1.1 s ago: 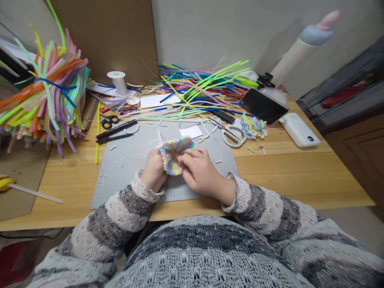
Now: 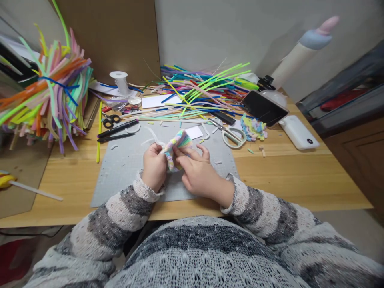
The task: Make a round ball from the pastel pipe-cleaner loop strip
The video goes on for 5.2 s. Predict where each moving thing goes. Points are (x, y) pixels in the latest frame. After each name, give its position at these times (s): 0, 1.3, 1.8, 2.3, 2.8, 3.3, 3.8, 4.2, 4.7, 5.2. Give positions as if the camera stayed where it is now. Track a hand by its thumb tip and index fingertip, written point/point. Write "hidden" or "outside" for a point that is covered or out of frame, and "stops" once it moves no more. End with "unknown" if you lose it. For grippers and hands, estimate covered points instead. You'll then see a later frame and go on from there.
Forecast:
pastel striped pipe-cleaner piece with white stem: (176, 149) (180, 155) (182, 168) (181, 174) (180, 177) (182, 178) (181, 171) (180, 168) (180, 179) (183, 186)
left hand: (175, 146)/(170, 147) (185, 152)/(184, 148) (188, 162)/(183, 160) (188, 168)/(185, 166) (188, 171)/(181, 170) (190, 173)/(188, 171) (186, 163)/(186, 165) (185, 161)/(184, 161) (186, 171)/(184, 171) (189, 177)/(185, 177)
right hand: (186, 173)/(173, 165) (185, 153)/(183, 148) (187, 161)/(178, 155) (185, 165)/(176, 157) (182, 170)/(177, 169) (186, 165)/(179, 164) (184, 164)/(181, 160) (185, 159)/(184, 158) (185, 169)/(181, 170) (184, 172)/(179, 165)

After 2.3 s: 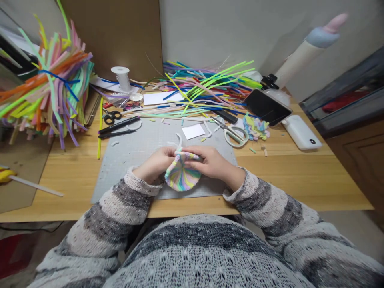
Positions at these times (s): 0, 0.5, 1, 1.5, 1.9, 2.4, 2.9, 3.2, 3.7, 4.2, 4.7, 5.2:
pastel striped pipe-cleaner piece with white stem: (182, 171) (182, 174) (183, 176) (182, 169) (181, 165) (181, 176) (184, 184) (185, 186) (185, 188) (183, 153) (181, 145) (182, 144)
left hand: (190, 166)/(187, 163) (190, 169)/(182, 168) (191, 171)/(189, 168) (188, 160)/(187, 163) (187, 159)/(185, 159) (188, 168)/(185, 168) (190, 175)/(186, 175) (191, 179)/(188, 178) (189, 176)/(188, 177) (183, 151)/(183, 149) (185, 144)/(183, 137) (181, 144)/(176, 142)
right hand: (187, 163)/(177, 155) (183, 168)/(179, 167) (188, 163)/(181, 161) (185, 161)/(182, 157) (186, 157)/(185, 156) (187, 166)/(183, 168) (186, 170)/(181, 163) (183, 175)/(182, 176) (182, 176)/(176, 171) (190, 161)/(185, 146) (182, 165)/(176, 167) (179, 167)/(175, 169)

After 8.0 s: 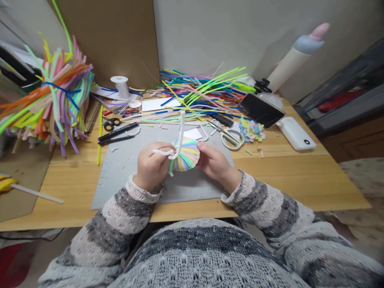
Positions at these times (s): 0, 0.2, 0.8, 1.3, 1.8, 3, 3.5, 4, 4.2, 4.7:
pastel striped pipe-cleaner piece with white stem: (185, 154) (184, 155) (185, 155) (182, 152) (181, 151) (183, 150) (184, 152) (183, 152) (184, 152) (175, 151)
left hand: (172, 151)/(175, 154) (172, 152)/(176, 154) (175, 154)/(178, 157) (171, 151)/(175, 153) (169, 149)/(172, 151) (175, 154)/(180, 157) (176, 154)/(180, 158) (173, 151)/(176, 154) (172, 150)/(176, 153) (170, 145)/(168, 145)
right hand: (197, 142)/(194, 151) (194, 144)/(192, 149) (194, 143)/(188, 150) (193, 147)/(190, 156) (191, 151)/(186, 155) (193, 148)/(187, 145) (193, 149)/(191, 146) (190, 152)/(190, 150) (191, 151)/(193, 152) (201, 143)/(196, 146)

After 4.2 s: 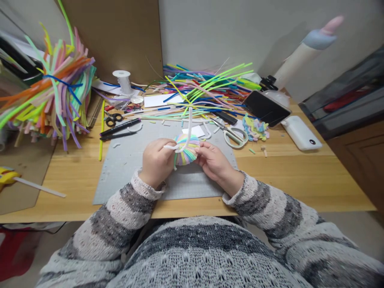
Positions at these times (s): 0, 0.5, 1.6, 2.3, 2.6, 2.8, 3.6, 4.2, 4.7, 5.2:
pastel striped pipe-cleaner piece with white stem: (186, 149) (177, 148) (186, 157) (191, 153) (185, 151) (185, 151) (185, 149) (187, 142) (182, 149) (182, 152)
left hand: (174, 147)/(178, 150) (173, 141)/(170, 142) (188, 156)/(185, 156) (189, 149)/(184, 150) (174, 145)/(175, 146) (172, 146)/(174, 145) (171, 148)/(175, 153) (178, 143)/(175, 147) (186, 142)/(190, 139) unknown
right hand: (193, 148)/(196, 149) (204, 140)/(198, 143) (184, 154)/(184, 150) (188, 152)/(190, 153) (204, 140)/(204, 142) (209, 139)/(208, 137) (190, 151)/(184, 146) (188, 152)/(182, 140) (187, 161)/(179, 158) (190, 149)/(181, 150)

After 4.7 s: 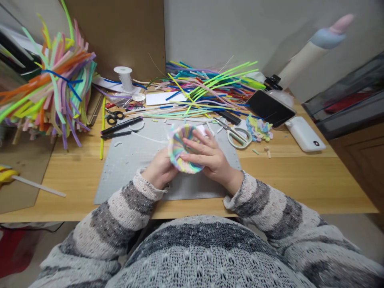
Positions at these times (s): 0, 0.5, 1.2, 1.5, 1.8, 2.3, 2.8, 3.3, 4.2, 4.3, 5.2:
pastel striped pipe-cleaner piece with white stem: (186, 149) (186, 152) (197, 149) (191, 144) (186, 144) (184, 151) (193, 163) (190, 148) (185, 145) (187, 147) (195, 162)
right hand: (192, 162)/(183, 158) (195, 149)/(185, 150) (211, 145)/(207, 135) (194, 152)/(186, 149) (189, 161)/(180, 152) (197, 148)/(186, 145) (198, 157)/(200, 159) (210, 139)/(207, 137) (200, 155)/(193, 141) (202, 148)/(197, 139) (197, 164)/(192, 168)

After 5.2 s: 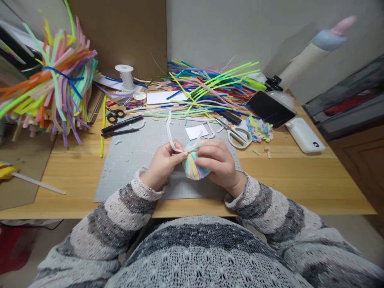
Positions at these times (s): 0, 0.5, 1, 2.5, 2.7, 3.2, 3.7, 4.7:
pastel striped pipe-cleaner piece with white stem: (196, 161) (202, 167) (200, 157) (195, 163) (195, 163) (195, 162) (195, 162) (195, 159)
left hand: (193, 154)/(183, 156) (186, 156)/(192, 148) (198, 171)/(201, 149) (190, 163)/(194, 158) (189, 164)/(193, 158) (181, 152)/(183, 149) (192, 157)/(191, 155) (191, 157)/(195, 158)
right hand: (198, 163)/(193, 167) (203, 162)/(203, 157) (201, 153)/(201, 148) (196, 164)/(197, 157) (196, 164)/(197, 159) (194, 161)/(197, 158) (193, 158)/(198, 156) (191, 161)/(192, 153)

